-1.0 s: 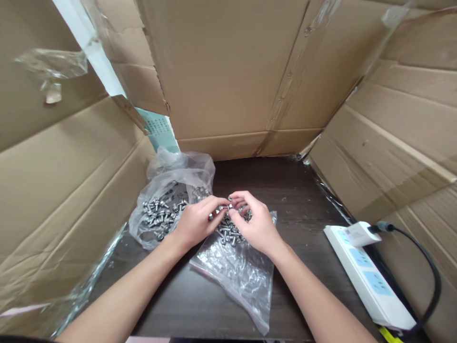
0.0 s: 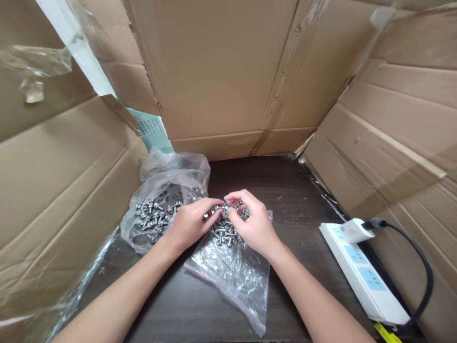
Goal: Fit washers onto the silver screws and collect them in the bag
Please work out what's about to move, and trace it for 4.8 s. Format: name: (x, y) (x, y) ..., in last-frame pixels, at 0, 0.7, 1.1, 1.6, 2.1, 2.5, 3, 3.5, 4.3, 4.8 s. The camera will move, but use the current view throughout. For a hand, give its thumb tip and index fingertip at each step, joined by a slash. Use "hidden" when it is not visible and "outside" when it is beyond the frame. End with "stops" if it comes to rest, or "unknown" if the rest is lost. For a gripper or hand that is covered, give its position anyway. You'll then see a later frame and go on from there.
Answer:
right hand: (231, 208)/(224, 202) (228, 206)/(225, 197) (225, 207)/(224, 196) (229, 202)/(223, 198) (227, 207)/(221, 199) (227, 208)/(223, 197) (228, 205)/(223, 197) (224, 208)/(221, 197) stops

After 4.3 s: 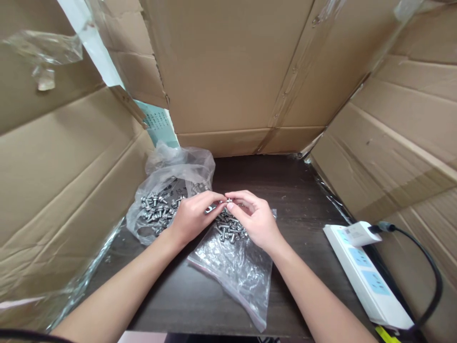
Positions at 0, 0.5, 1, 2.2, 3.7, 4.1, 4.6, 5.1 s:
right hand: (227, 204)/(224, 197) (229, 205)/(225, 200) (233, 200)/(229, 194) (232, 206)/(229, 192) (234, 199)/(228, 192) (234, 209)/(227, 195) (234, 207)/(228, 194) (239, 207)/(231, 194)

